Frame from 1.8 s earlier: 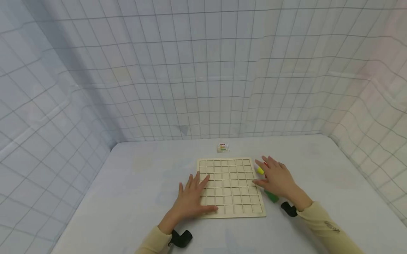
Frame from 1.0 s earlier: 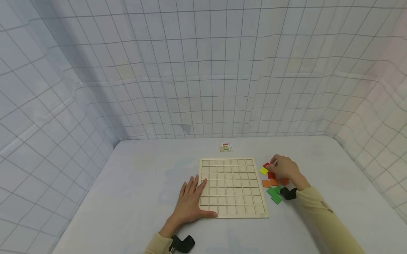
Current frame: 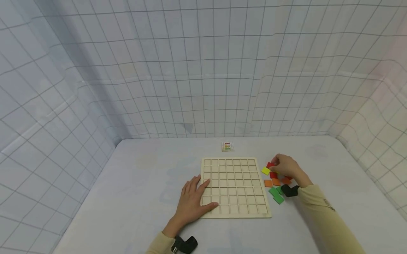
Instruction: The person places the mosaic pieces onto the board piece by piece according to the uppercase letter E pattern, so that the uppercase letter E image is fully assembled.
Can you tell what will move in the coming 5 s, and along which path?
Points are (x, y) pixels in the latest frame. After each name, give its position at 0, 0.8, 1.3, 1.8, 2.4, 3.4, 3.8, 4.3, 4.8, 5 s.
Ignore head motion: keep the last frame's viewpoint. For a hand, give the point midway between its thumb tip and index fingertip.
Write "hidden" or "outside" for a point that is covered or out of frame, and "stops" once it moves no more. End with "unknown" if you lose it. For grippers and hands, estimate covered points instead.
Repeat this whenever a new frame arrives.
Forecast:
red square mosaic tile: (270, 165) (249, 162) (224, 167) stops
right hand: (265, 167) (241, 163) (218, 167) (217, 168) (220, 173) (269, 181) (268, 179) (267, 175) stops

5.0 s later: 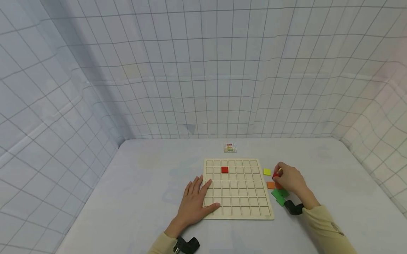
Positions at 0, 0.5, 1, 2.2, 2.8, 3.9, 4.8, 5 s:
red square mosaic tile: (277, 175) (258, 172) (237, 172) (232, 170) stops
right hand: (268, 177) (249, 174) (231, 173) (227, 170) (232, 180) (286, 179) (279, 177) (278, 178)

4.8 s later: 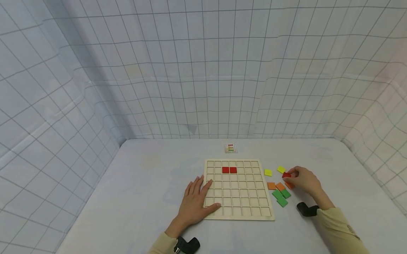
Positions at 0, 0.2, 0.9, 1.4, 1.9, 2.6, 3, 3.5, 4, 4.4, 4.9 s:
red square mosaic tile: (287, 175) (286, 176) (283, 177) (260, 173) (244, 171) (241, 170) stops
right hand: (280, 178) (279, 178) (276, 178) (254, 174) (239, 170) (236, 169) (236, 171) (237, 177) (250, 175) (261, 174) (262, 175)

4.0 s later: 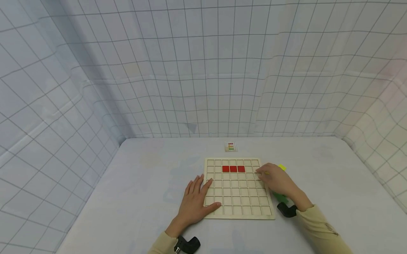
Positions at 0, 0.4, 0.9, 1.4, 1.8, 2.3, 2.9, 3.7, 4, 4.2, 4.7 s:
yellow square mosaic tile: (269, 171) (269, 172) (268, 172) (269, 172) (269, 172) (270, 172) (271, 174) (246, 177) (233, 176) (229, 176) (226, 175)
right hand: (250, 174) (261, 173) (262, 174) (263, 173) (263, 174) (263, 173) (264, 174) (239, 178) (227, 175) (223, 175) (220, 174)

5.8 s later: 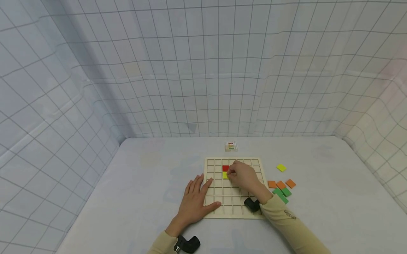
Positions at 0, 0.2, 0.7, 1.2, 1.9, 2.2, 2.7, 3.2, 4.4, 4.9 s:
orange square mosaic tile: (272, 184) (272, 184) (272, 184) (272, 184) (272, 184) (272, 183) (272, 181) (263, 174) (227, 183) (227, 183)
right hand: (222, 176) (222, 177) (227, 185) (254, 182) (262, 183) (263, 184) (263, 182) (254, 176) (221, 181) (221, 182)

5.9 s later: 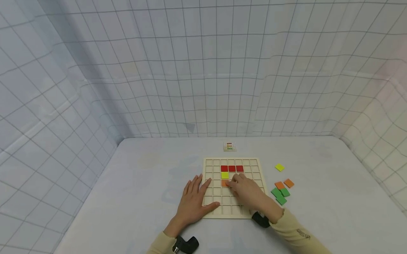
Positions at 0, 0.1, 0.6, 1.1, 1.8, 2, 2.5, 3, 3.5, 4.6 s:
orange square mosaic tile: (279, 186) (279, 186) (279, 186) (279, 185) (278, 184) (277, 184) (275, 184) (273, 183) (272, 180) (234, 184)
right hand: (222, 186) (222, 187) (236, 191) (266, 186) (274, 188) (272, 187) (268, 186) (266, 184) (263, 180) (229, 182)

